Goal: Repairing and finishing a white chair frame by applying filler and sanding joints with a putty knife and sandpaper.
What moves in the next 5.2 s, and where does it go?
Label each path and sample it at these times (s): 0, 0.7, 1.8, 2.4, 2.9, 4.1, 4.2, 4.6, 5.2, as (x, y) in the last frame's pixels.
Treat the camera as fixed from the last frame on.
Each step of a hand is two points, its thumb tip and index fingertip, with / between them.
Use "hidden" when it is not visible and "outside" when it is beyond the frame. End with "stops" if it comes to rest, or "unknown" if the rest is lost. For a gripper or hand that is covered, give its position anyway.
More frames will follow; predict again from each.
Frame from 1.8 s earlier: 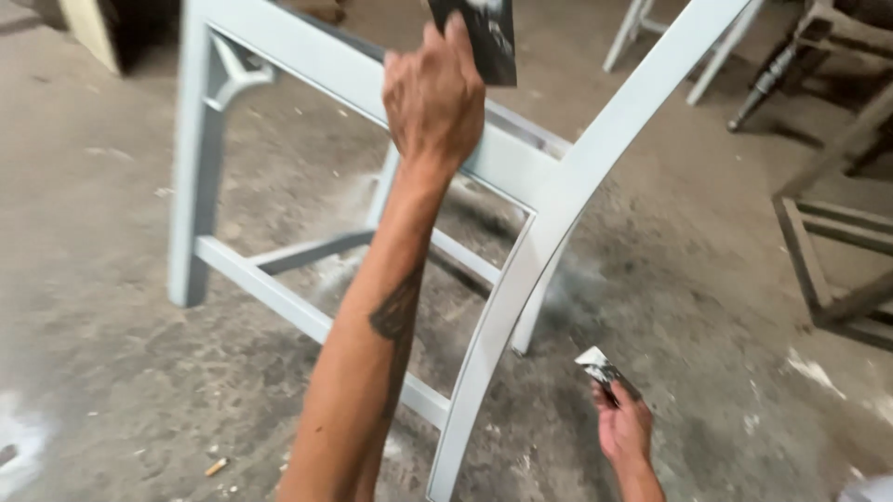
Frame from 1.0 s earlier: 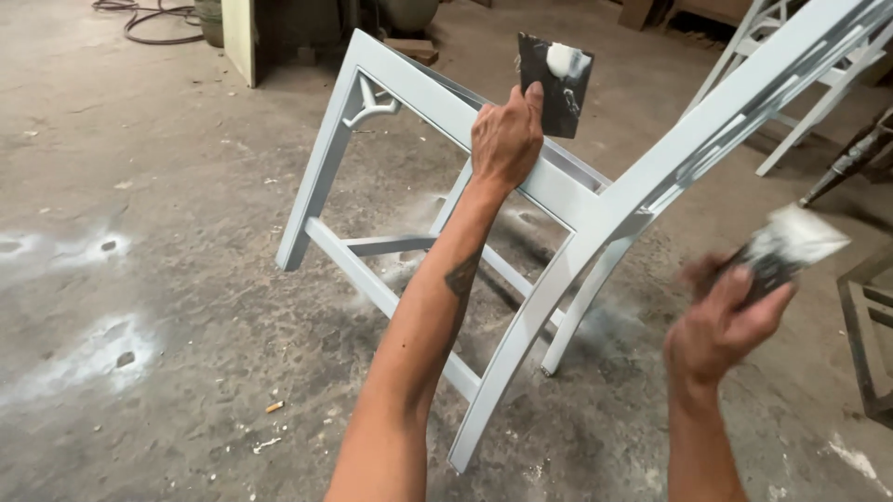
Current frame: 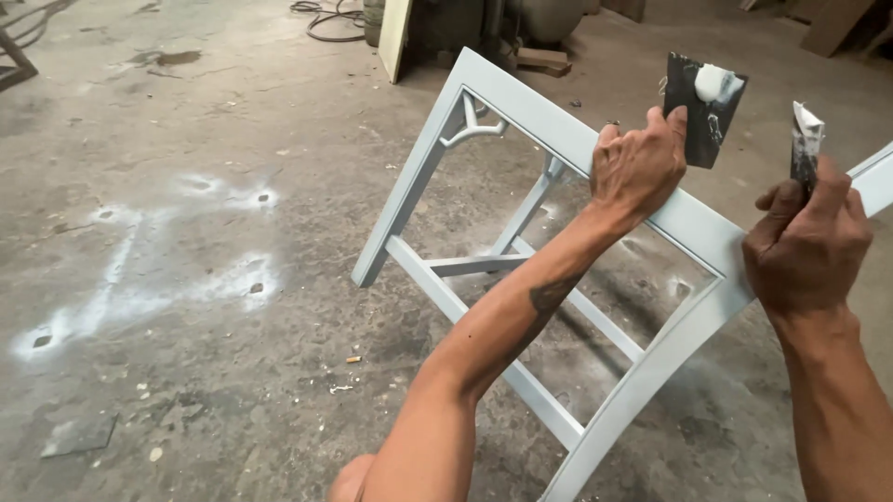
white wooden chair frame: (586, 153) (619, 147) (598, 171) stops
wide metal scraper with filler blob: (702, 109) (705, 73) (656, 94) (648, 99) (648, 101) (653, 96) stops
small putty knife: (805, 148) (853, 141) (731, 322) (708, 281) (723, 276) (699, 273) (697, 282) (731, 310) (687, 318)
left hand: (685, 116)/(673, 145) (676, 55)/(666, 77) (642, 82)/(626, 114) (632, 89)/(614, 121) (631, 89)/(614, 121) (637, 87)/(621, 119) stops
right hand: (793, 181)/(803, 155) (826, 170)/(830, 165) (693, 334)/(733, 320) (671, 292)/(727, 262) (678, 286)/(734, 252) (667, 276)/(713, 260) (659, 285)/(706, 268) (689, 313)/(743, 302) (648, 331)/(701, 311)

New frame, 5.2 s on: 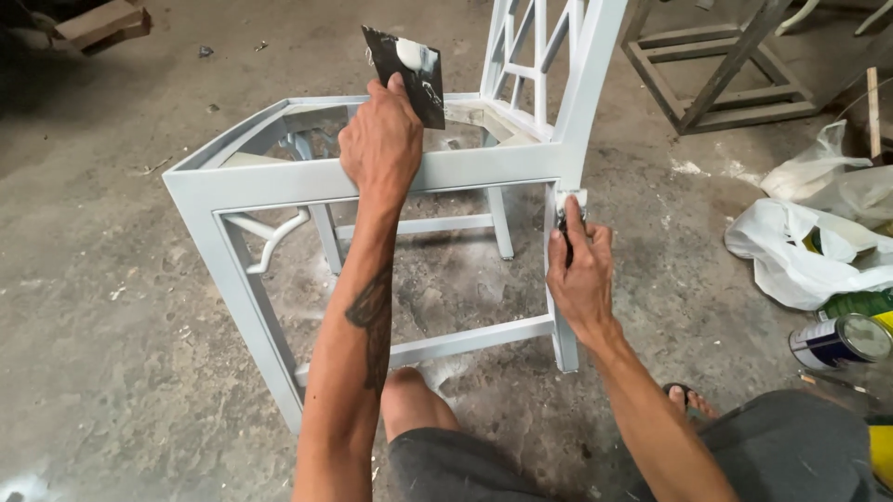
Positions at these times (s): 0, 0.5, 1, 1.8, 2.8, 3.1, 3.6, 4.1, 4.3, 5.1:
white wooden chair frame: (424, 170) (423, 171) (420, 173) (429, 174) (393, 158) (391, 169) (382, 150) (420, 145) (418, 143) (412, 150)
wide metal scraper with filler blob: (407, 75) (406, 75) (405, 82) (383, 68) (145, 224) (150, 249) (156, 234) (145, 241) stops
small putty knife: (569, 211) (569, 207) (562, 200) (607, 224) (609, 214) (605, 222) (356, 167) (229, 159) (225, 157) (235, 165)
left hand: (396, 79)/(392, 106) (395, 80)/(390, 109) (392, 80)/(390, 111) (356, 87)/(359, 95) (165, 240)/(195, 242) (152, 262)/(200, 262) (180, 254)/(188, 256) (155, 260)/(192, 256) (157, 259)/(194, 254) (161, 256)/(194, 250)
right hand: (557, 237)/(573, 201) (555, 234)/(568, 197) (554, 225)/(570, 186) (598, 232)/(619, 219) (595, 222)/(619, 213) (590, 228)/(619, 214) (377, 201)/(350, 158) (263, 183)/(209, 156) (260, 182)/(210, 157) (249, 203)/(223, 170)

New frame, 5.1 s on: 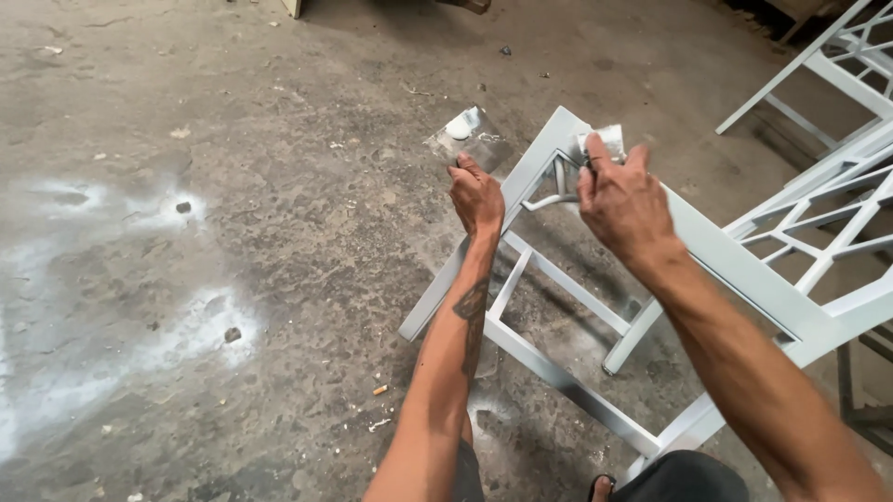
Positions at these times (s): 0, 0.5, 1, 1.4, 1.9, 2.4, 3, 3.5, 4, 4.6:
white wooden chair frame: (695, 234) (689, 233) (679, 226) (673, 221) (672, 223) (667, 236) (669, 218) (677, 206) (676, 215) (621, 266)
wide metal scraper with filler blob: (465, 138) (466, 139) (466, 141) (469, 139) (467, 140) (450, 158) (467, 134) (473, 126) (464, 128) hidden
small putty knife: (601, 146) (582, 147) (652, 114) (600, 119) (610, 120) (615, 140) (817, 348) outside (830, 429) (828, 421)
left hand: (463, 155)/(472, 169) (463, 153)/(473, 168) (460, 154)/(472, 170) (460, 154)/(470, 170) (458, 155)/(470, 172) (468, 190)/(459, 196) (463, 148)/(488, 174) (467, 141)/(493, 165) (460, 144)/(473, 164) (454, 151)/(458, 155)
right hand: (582, 175)/(585, 143) (567, 171)/(572, 146) (665, 133)/(649, 112) (629, 132)/(595, 121) (635, 130)/(603, 123) (630, 137)/(609, 137) (825, 375)/(818, 347) outside/(885, 429) (817, 410)/(782, 420) (805, 405)/(788, 408)

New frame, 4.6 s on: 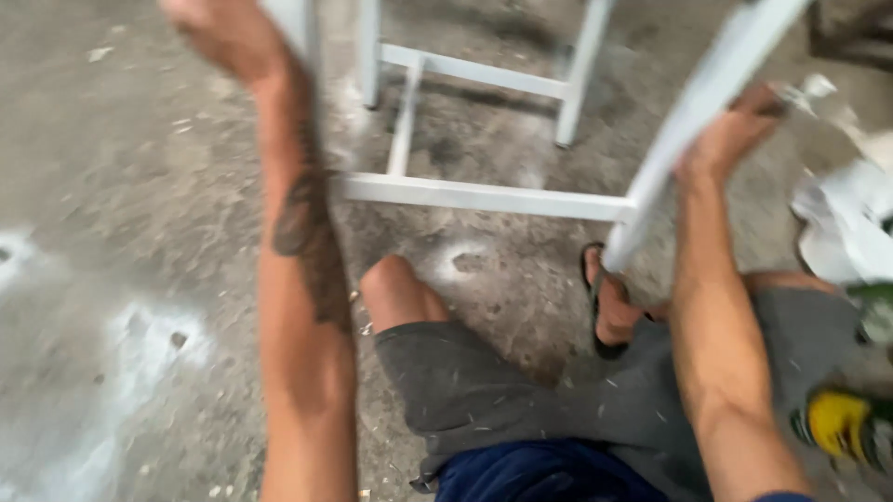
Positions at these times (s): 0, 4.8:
white wooden chair frame: (516, 35) outside
left hand: outside (425, 266)/(417, 249)
right hand: (774, 89)/(755, 101) (668, 47)/(655, 49)

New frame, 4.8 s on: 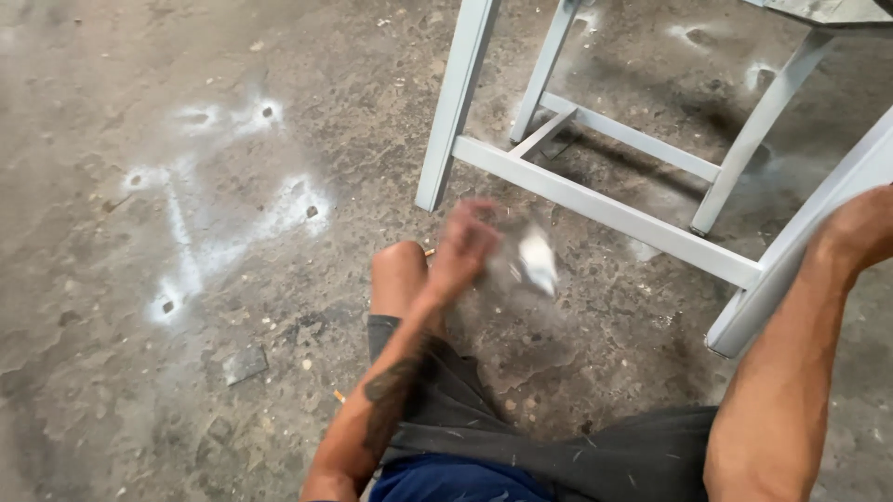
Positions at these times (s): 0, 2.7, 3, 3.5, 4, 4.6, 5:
white wooden chair frame: (684, 56) outside outside outside outside outside outside
wide metal scraper with filler blob: (527, 261) (431, 26) (522, 66) (525, 99) (529, 117) stops
small putty knife: hidden hidden hidden hidden (783, 183) (585, 137) (575, 132)
left hand: (492, 231)/(495, 216) (424, 40)/(434, 34) (501, 86)/(511, 64) (470, 63)/(529, 106) (489, 115)/(523, 127) (491, 118)/(525, 129) (493, 122)/(526, 127)
right hand: outside/(883, 187) outside outside outside (755, 202)/(787, 189) (566, 170)/(593, 122) (551, 154)/(567, 121)

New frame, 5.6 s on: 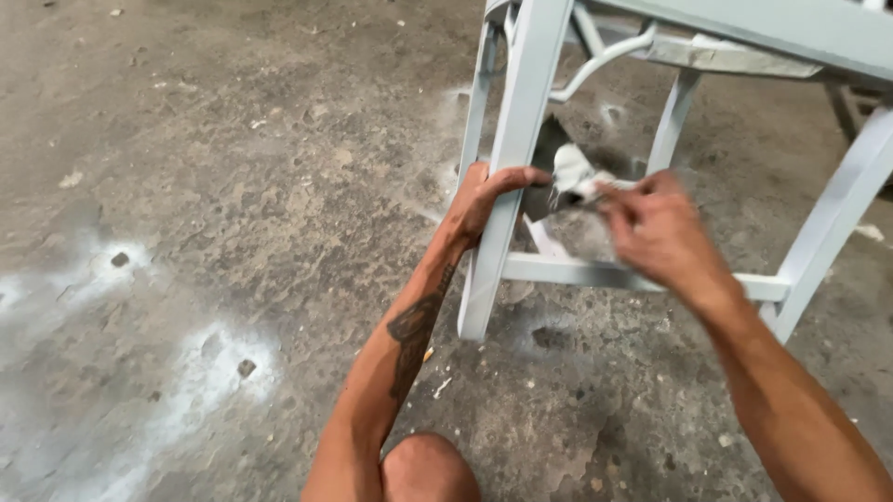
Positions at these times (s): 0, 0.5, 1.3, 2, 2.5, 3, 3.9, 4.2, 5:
white wooden chair frame: (712, 21) (660, 155) (660, 168) (665, 169) (654, 169) (663, 170) (655, 175) (661, 180) (661, 185)
wide metal scraper with filler blob: (561, 167) (554, 152) (549, 155) (547, 152) (550, 156) (553, 154) (553, 160) stops
small putty knife: (593, 191) (552, 308) (564, 270) (589, 276) (548, 273) (542, 285) (542, 275) (551, 298) (545, 289)
left hand: (535, 174)/(549, 173) (521, 161)/(533, 165) (520, 150)/(531, 164) stops
right hand: (603, 217)/(595, 209) (541, 332)/(562, 297) (542, 290)/(565, 263) (566, 295)/(590, 269) (519, 290)/(544, 260) (518, 308)/(543, 279) (516, 289)/(543, 263) (528, 319)/(551, 290) (518, 304)/(546, 285)

